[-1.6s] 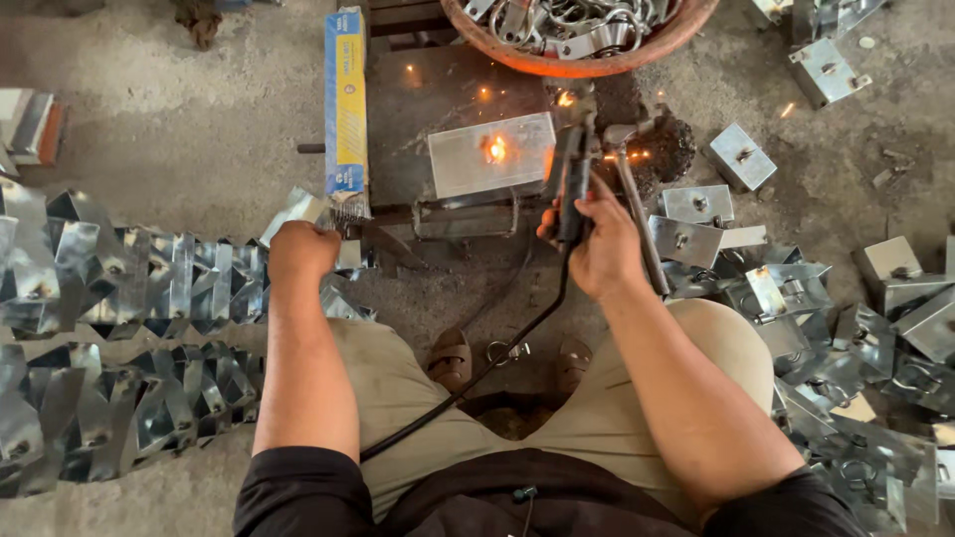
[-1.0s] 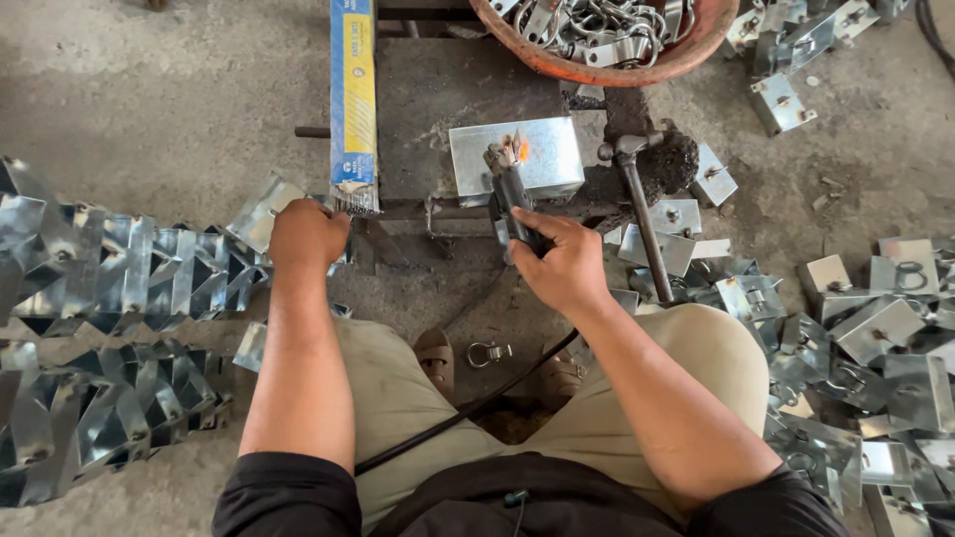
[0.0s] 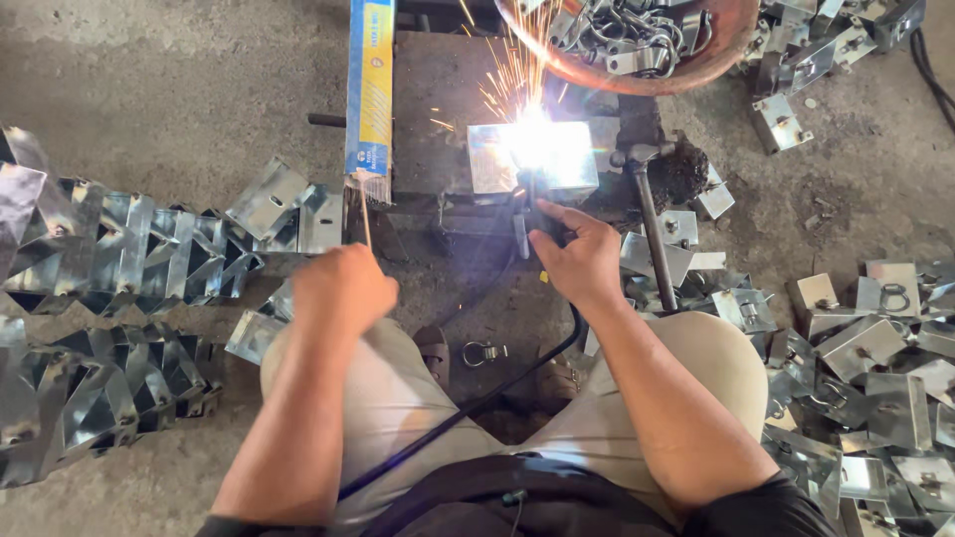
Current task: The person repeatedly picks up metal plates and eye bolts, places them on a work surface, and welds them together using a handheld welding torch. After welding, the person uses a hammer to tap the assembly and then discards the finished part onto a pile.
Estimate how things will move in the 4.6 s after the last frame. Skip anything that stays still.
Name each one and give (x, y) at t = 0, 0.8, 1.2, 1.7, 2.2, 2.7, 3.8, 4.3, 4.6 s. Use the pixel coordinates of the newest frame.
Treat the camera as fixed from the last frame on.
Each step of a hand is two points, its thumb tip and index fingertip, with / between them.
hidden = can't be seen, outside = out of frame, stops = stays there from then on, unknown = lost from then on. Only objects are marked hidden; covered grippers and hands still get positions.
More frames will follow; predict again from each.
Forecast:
black welding electrode holder: (534, 200) (539, 205) (645, 173) (677, 216) (701, 208) (665, 242) (603, 308) (637, 281) (545, 248)
thin welding rod: (366, 218) (342, 261) (426, 345) (511, 287) (520, 199) (504, 213) (452, 118) (573, 109) (558, 120)
left hand: (380, 284)/(362, 278) (318, 323)/(293, 347) (217, 269)/(249, 250) (517, 273)/(531, 270) (539, 197)/(542, 189) (528, 227)/(535, 207) (414, 134)/(390, 123) (410, 174)/(396, 157) (405, 175)/(390, 162)
right hand: (535, 233)/(541, 198) (544, 230)/(552, 198) (660, 188)/(657, 136) (628, 243)/(663, 175) (666, 198)/(691, 189) (623, 232)/(625, 229) (578, 291)/(579, 232) (594, 267)/(659, 225) (549, 235)/(600, 191)

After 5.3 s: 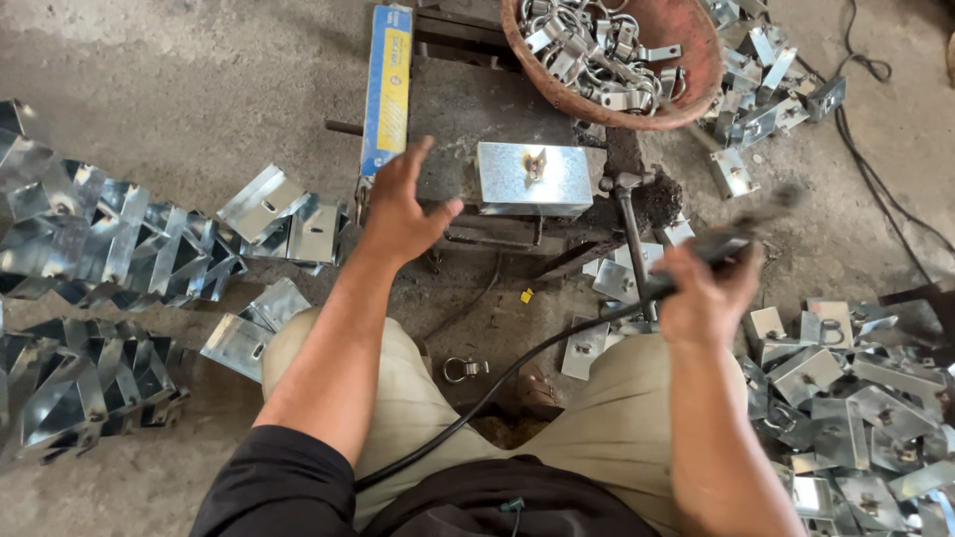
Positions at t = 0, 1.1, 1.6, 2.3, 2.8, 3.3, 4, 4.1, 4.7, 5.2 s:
black welding electrode holder: (719, 246) (760, 463) (821, 474) hidden hidden (527, 212) (599, 215) outside hidden hidden
thin welding rod: hidden (679, 510) hidden hidden (476, 351) (480, 207) (550, 194) hidden hidden hidden
shiny folded metal plate with lug: (534, 176) (552, 229) outside hidden hidden hidden hidden hidden hidden hidden
shiny slotted folded metal plate: (239, 346) hidden hidden hidden (245, 370) (260, 368) (291, 314) (327, 277) (544, 251) (526, 263)
left hand: (456, 208)/(427, 142) (538, 247)/(590, 207) (774, 420)/(826, 380) (352, 300)/(335, 270) (258, 367)/(241, 357) (324, 399)/(304, 382) (249, 325)/(251, 314) (286, 286)/(283, 273) (502, 307)/(518, 298) (622, 202)/(610, 188)
right hand: (681, 256)/(722, 229) (686, 443)/(672, 457) (711, 469)/(706, 490) (776, 337)/(755, 350) (686, 284)/(677, 306) (628, 257)/(631, 266) (653, 244)/(655, 246) (647, 252)/(648, 258) (578, 289)/(576, 284) (545, 294)/(547, 271)

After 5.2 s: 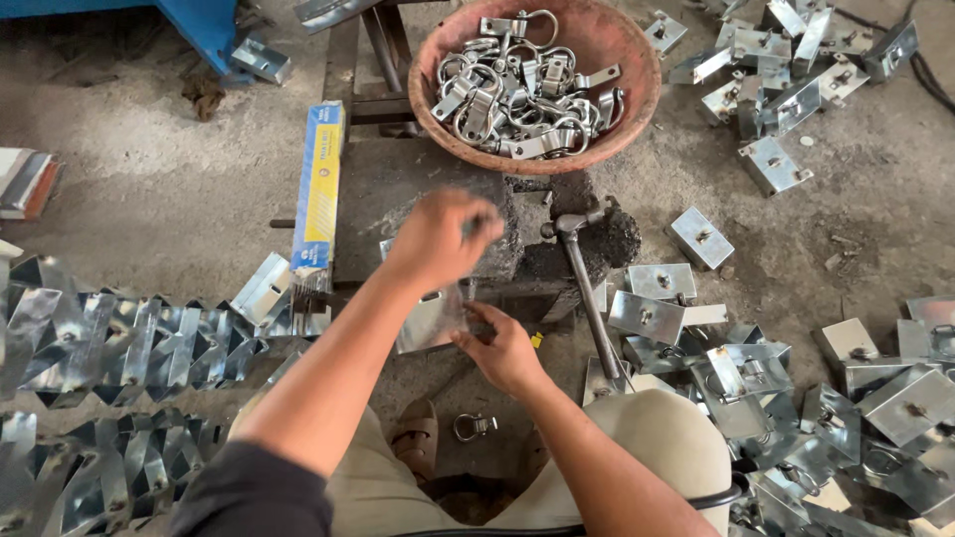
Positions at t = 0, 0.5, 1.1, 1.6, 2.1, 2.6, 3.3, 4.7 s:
shiny slotted folded metal plate: (427, 306) (451, 302) (401, 297) (401, 297) (401, 297) (401, 297) (401, 297) (402, 221)
steel ring bolt with tab: hidden (472, 106) (439, 261) (387, 268) (409, 262) (409, 253) (425, 259) (397, 210)
metal-handled hammer: (583, 286) (583, 286) (583, 286) (557, 263) (557, 269) (616, 357) (456, 316) (549, 271)
left hand: (496, 229)/(487, 216) (518, 127)/(480, 127) (439, 247)/(441, 246) (390, 240)/(381, 237) (408, 237)/(405, 228) (410, 229)/(410, 224) (418, 234)/(409, 222) (398, 208)/(393, 199)
right hand: (457, 334)/(470, 306) (469, 323)/(477, 305) (482, 320)/(480, 273) (553, 287)/(586, 255) (558, 306)/(578, 282) (559, 379)/(565, 357) (477, 358)/(491, 340) (738, 419)/(761, 416)

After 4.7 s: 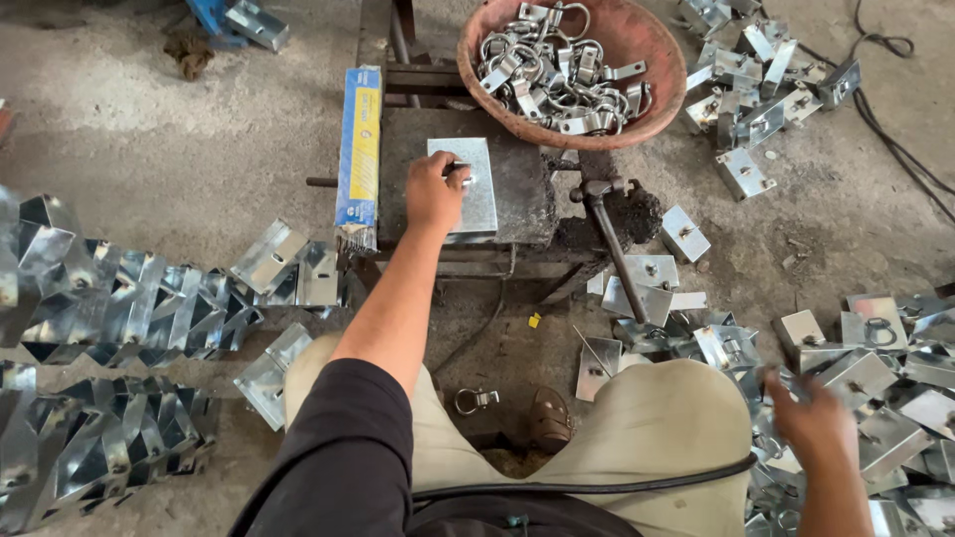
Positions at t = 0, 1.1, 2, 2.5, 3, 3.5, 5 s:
black welding electrode holder: hidden hidden hidden (748, 294) (797, 315) (630, 324) (613, 325)
thin welding rod: hidden hidden hidden (680, 265) (625, 244) (560, 218) (555, 230)
right hand: (755, 377)/(769, 377) (760, 292)/(762, 302) (736, 295)/(741, 305) (725, 296)/(731, 298) (735, 312)/(795, 299) (582, 346)/(629, 311) (569, 345)/(615, 305)

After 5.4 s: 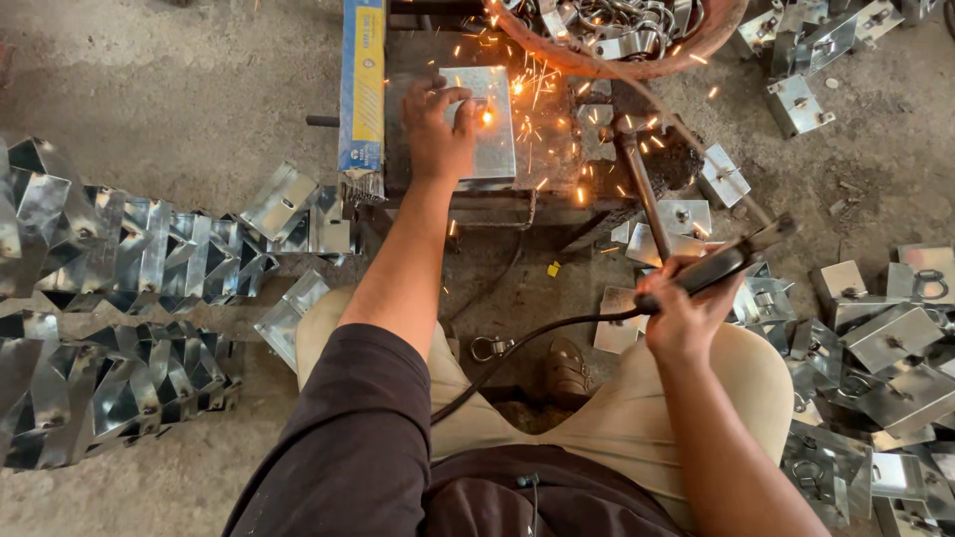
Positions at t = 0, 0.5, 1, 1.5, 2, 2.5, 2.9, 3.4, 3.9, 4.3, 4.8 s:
black welding electrode holder: (713, 268) (732, 255) (737, 263) (740, 253) (750, 254) (703, 253) (702, 252) (694, 249) (693, 247) (703, 242) (628, 315)
thin welding rod: (683, 134) (706, 118) (744, 150) (712, 89) (700, 135) (631, 162) (637, 169) (627, 165) (625, 167) (642, 162) (559, 170)
shiny slotted folded metal plate: (479, 124) (484, 124) (490, 111) (487, 125) (495, 141) (488, 145) (488, 144) (486, 144) (486, 141) (497, 138) (481, 143)
steel ring bolt with tab: (482, 113) (484, 112) (480, 102) (490, 102) (501, 145) (498, 140) (503, 136) (509, 139) (510, 138) (496, 144) (472, 155)
left hand: (469, 105)/(464, 96) (484, 144)/(430, 123) (503, 149)/(441, 132) (432, 187)/(519, 180) (446, 190)/(442, 104) (434, 203)/(421, 123) (433, 200)/(420, 105) (428, 199)/(416, 105) (428, 199)/(416, 108) (445, 196)/(427, 105) (524, 312)/(510, 284)
right hand: (663, 276)/(708, 251) (722, 254)/(731, 241) (735, 252)/(740, 240) (734, 252)/(739, 232) (726, 248)/(761, 221) (674, 264)/(714, 218) (675, 260)/(701, 225) (668, 257)/(696, 215) (666, 257)/(689, 221) (677, 247)/(703, 225) (582, 337)/(633, 271)

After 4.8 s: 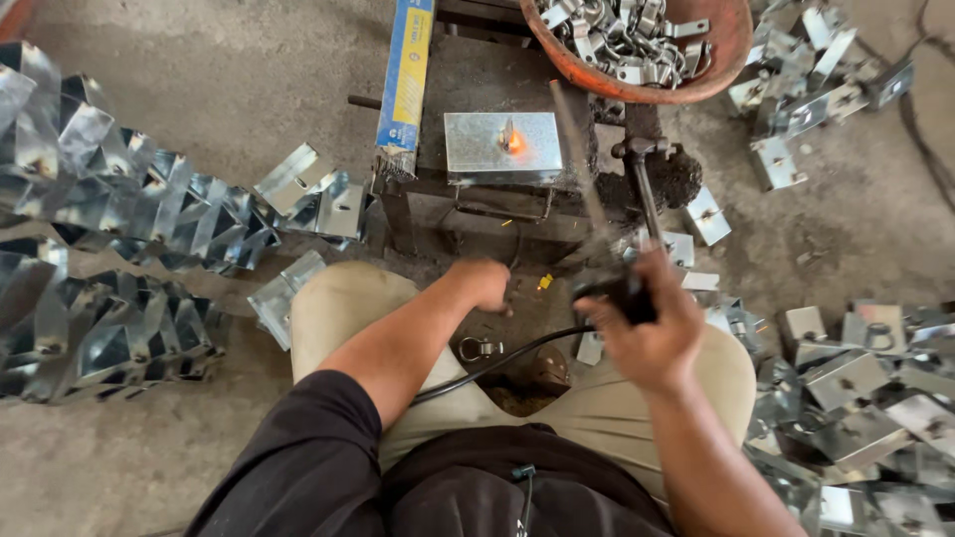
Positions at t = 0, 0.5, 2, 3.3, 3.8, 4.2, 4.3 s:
black welding electrode holder: (624, 289) (460, 300) (467, 294) (752, 408) (730, 412) (730, 386) (730, 386)
thin welding rod: (579, 161) (438, 216) (441, 214) hidden hidden hidden hidden
shiny slotted folded metal plate: (503, 145) (503, 145) (503, 145) (488, 152) (524, 174) outside outside
steel ring bolt with tab: (509, 139) hidden hidden (486, 145) (548, 180) outside hidden
left hand: (510, 314)/(499, 288) (520, 315)/(512, 291) (530, 308)/(527, 282) (438, 202)/(430, 113) (516, 232)/(549, 169) outside outside
right hand: (582, 307)/(630, 253) (452, 327)/(456, 274) (459, 320)/(461, 261) (768, 400)/(744, 389) (746, 417)/(723, 427) (751, 438)/(737, 443) (753, 447)/(739, 448)

